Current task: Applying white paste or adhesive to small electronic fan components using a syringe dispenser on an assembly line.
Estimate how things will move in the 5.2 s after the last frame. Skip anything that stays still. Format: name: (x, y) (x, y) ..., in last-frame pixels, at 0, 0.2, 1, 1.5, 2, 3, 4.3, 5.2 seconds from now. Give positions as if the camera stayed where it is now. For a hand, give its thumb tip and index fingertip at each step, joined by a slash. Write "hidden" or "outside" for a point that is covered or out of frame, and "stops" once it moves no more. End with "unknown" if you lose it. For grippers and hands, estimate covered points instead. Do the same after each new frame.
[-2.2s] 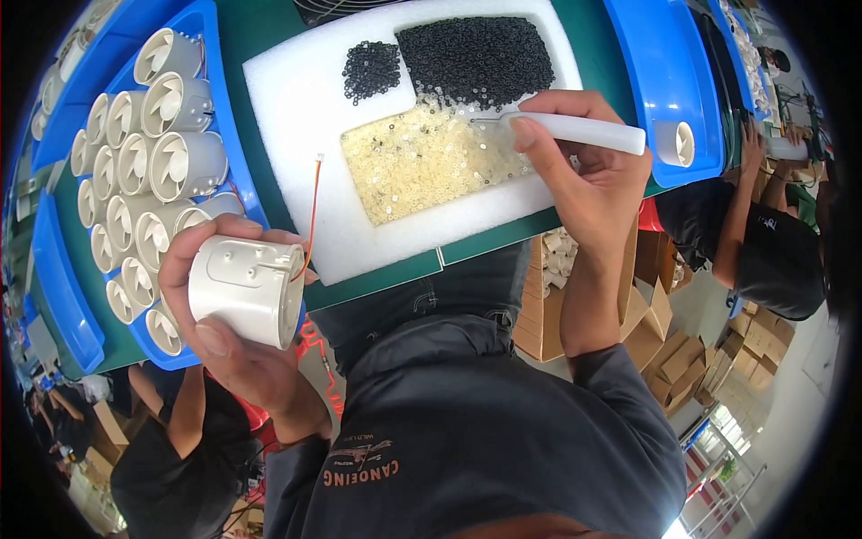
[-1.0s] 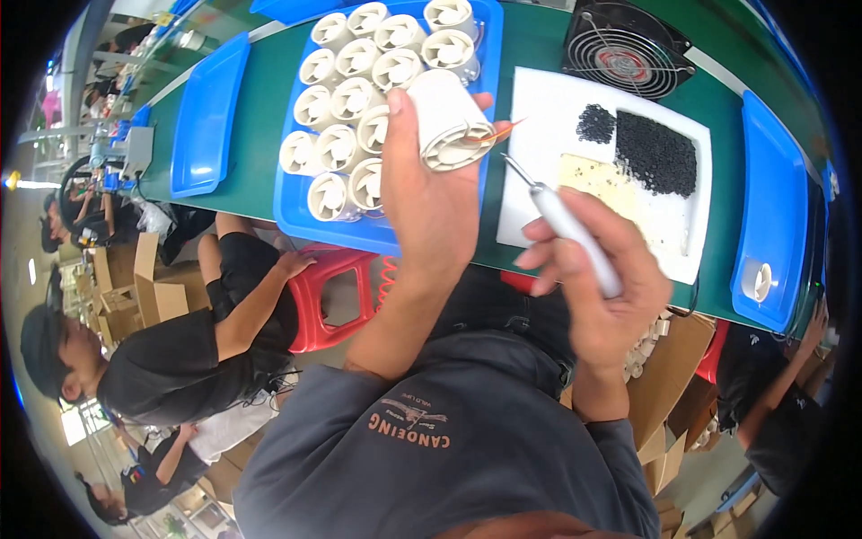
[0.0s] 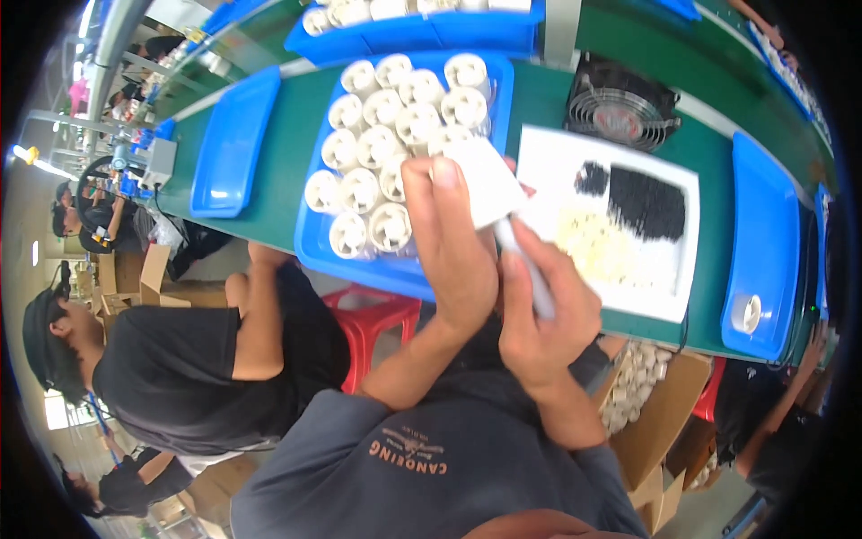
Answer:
white pen-shaped tool with metal tip: (523, 263) (531, 243) (710, 311) (709, 278) (711, 283) (708, 288) (707, 271) (700, 279)
white cylindrical fan unit: (482, 183) (484, 152) hidden hidden hidden hidden hidden hidden
white cylindrical fan unit: hidden hidden (469, 204) (434, 214) (577, 361) (480, 352) (567, 325) (552, 317)
white cylindrical fan unit: (453, 139) (453, 139) (453, 139) (453, 161) (558, 245) (444, 252) stops
left hand: (431, 166)/(466, 154) (435, 126)/(462, 127) (473, 233)/(463, 213) (390, 211)/(413, 165) (538, 464)/(590, 379) (469, 382)/(505, 335) (585, 346)/(593, 296) (555, 341)/(577, 289)
right hand: (513, 256)/(521, 223) (523, 245)/(524, 214) (704, 306)/(705, 277) (694, 261)/(701, 249) (692, 264)/(700, 257) (695, 271)/(695, 261) (687, 255)/(685, 244) (681, 261)/(688, 258)

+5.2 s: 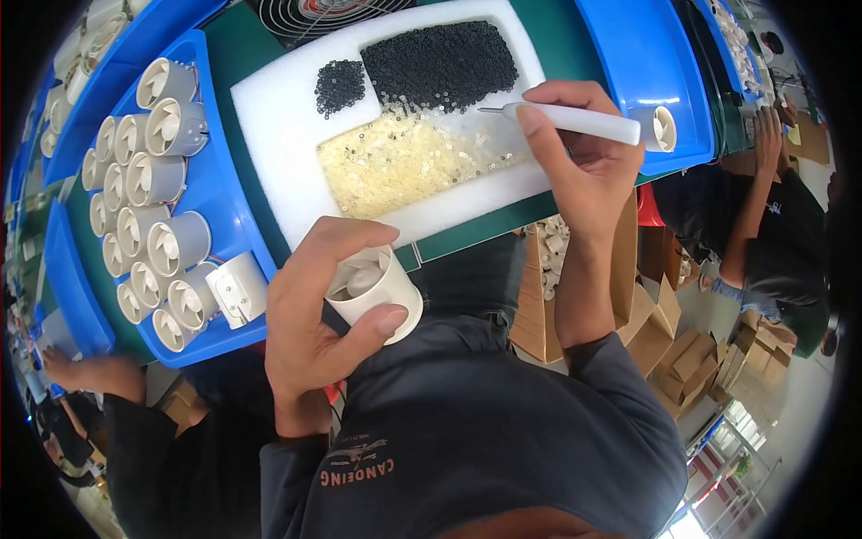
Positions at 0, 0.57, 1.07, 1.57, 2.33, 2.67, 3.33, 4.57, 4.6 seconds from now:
white pen-shaped tool with metal tip: (566, 120) (553, 119) (542, 127) (538, 129) (555, 118) (547, 116) (551, 107) (500, 160) (500, 161)
white cylindrical fan unit: (374, 292) (372, 291) (373, 290) (372, 290) (371, 289) (371, 289) (370, 285) (410, 280) (410, 282)
left hand: (399, 313)/(387, 237) (397, 314)/(385, 237) (399, 313)/(388, 236) (398, 313)/(387, 237) (399, 313)/(387, 236) (398, 313)/(386, 235) (398, 305)/(378, 228) (432, 272)/(356, 119) (431, 274)/(353, 119)
right hand: (524, 110)/(532, 101) (509, 114)/(518, 104) (498, 126)/(507, 114) (493, 127)/(502, 114) (513, 111)/(521, 99) (506, 114)/(514, 103) (514, 107)/(518, 97) (471, 172)/(462, 116) (470, 178)/(457, 119)

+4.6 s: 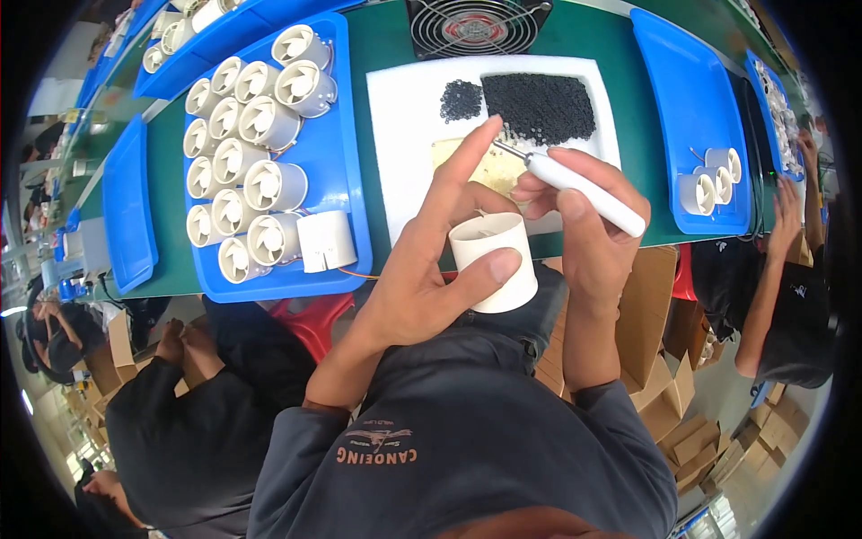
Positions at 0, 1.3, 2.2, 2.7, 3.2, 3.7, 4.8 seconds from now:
white pen-shaped tool with metal tip: (576, 186) (394, 217) (380, 172) (586, 230) (653, 162) (609, 175) (584, 186)
white cylindrical fan unit: (493, 261) (291, 138) (280, 61) hidden hidden hidden hidden
white cylindrical fan unit: (306, 89) (306, 89) (306, 89) (306, 89) (302, 94) (417, 266) (445, 276)
left hand: (515, 255)/(474, 128) (219, 153)/(282, 101) (237, 23)/(266, 38) outside (282, 97)/(276, 80) (404, 241)/(405, 231) (455, 268)/(445, 246)
right hand: (552, 194)/(551, 148) (380, 223)/(369, 177) (375, 180)/(364, 133) (562, 237)/(574, 184) (629, 149)/(628, 140) (578, 168)/(585, 159) (557, 178)/(560, 160)

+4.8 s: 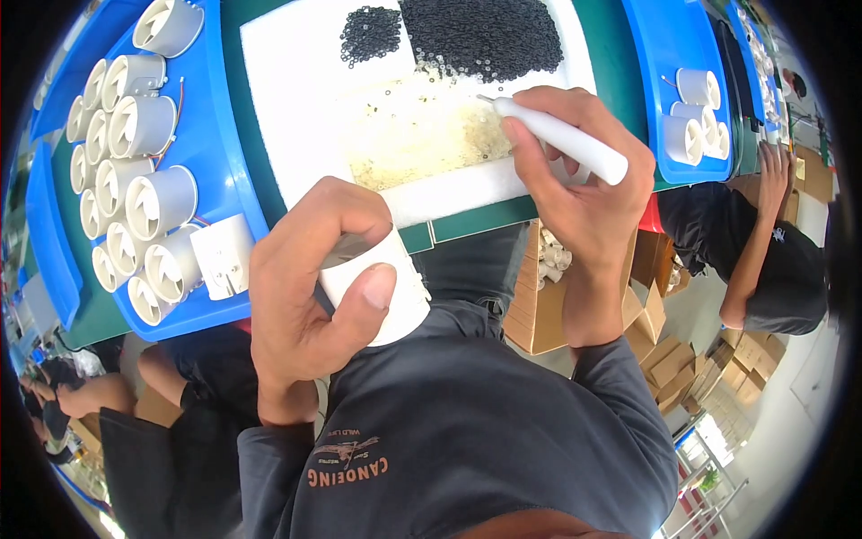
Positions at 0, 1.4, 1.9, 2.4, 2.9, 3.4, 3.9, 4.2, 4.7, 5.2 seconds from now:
white pen-shaped tool with metal tip: (556, 135) (584, 134) (583, 129) (535, 123) (523, 113) (520, 118) (518, 126) (519, 123) (514, 135) (554, 202)
white cylindrical fan unit: (377, 286) (377, 285) (377, 284) (408, 273) (419, 234) (431, 243) (437, 243) (443, 254) (439, 250) (295, 181)
left hand: (389, 274)/(371, 241) (388, 276)/(373, 240) (389, 271)/(373, 238) (412, 204)/(382, 80) (399, 159)/(415, 67) (393, 159)/(416, 68) (411, 162)/(428, 71) (422, 169)/(443, 75) (408, 158)/(431, 76) (199, 105)/(286, 54)
right hand: (518, 124)/(522, 101) (560, 133)/(560, 104) (559, 131)/(561, 99) (527, 143)/(529, 84) (508, 129)/(513, 74) (503, 134)/(506, 83) (504, 138)/(505, 93) (506, 135)/(508, 89) (498, 146)/(501, 99) (539, 207)/(568, 150)

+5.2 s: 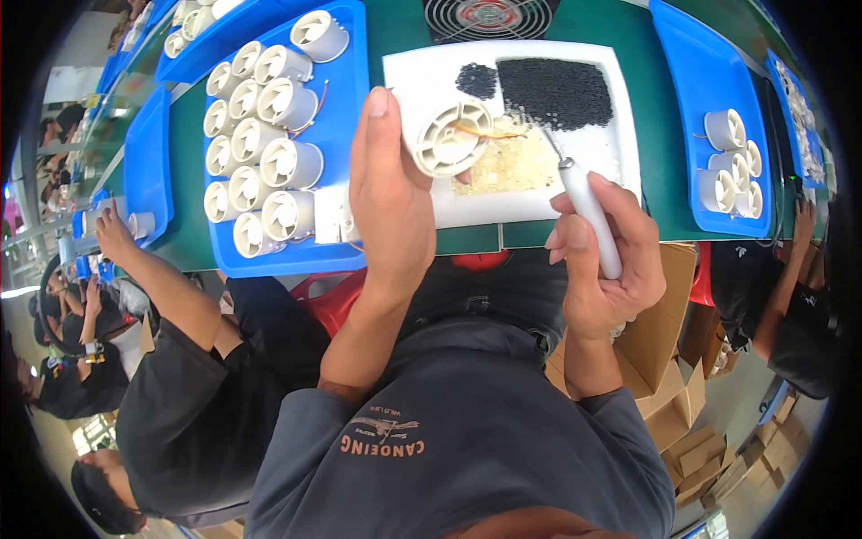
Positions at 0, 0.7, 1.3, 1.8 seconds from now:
white pen-shaped tool with metal tip: (585, 209) (552, 188) (542, 207) (502, 195)
white cylindrical fan unit: (444, 135) (471, 177) (421, 125) (428, 128)
left hand: (364, 100)/(423, 86) (465, 143)/(496, 102) (355, 91)/(413, 88) (358, 89)/(401, 107)
right hand: (575, 214)/(593, 171) (541, 195)/(551, 154) (530, 220)/(541, 168) (496, 199)/(496, 154)

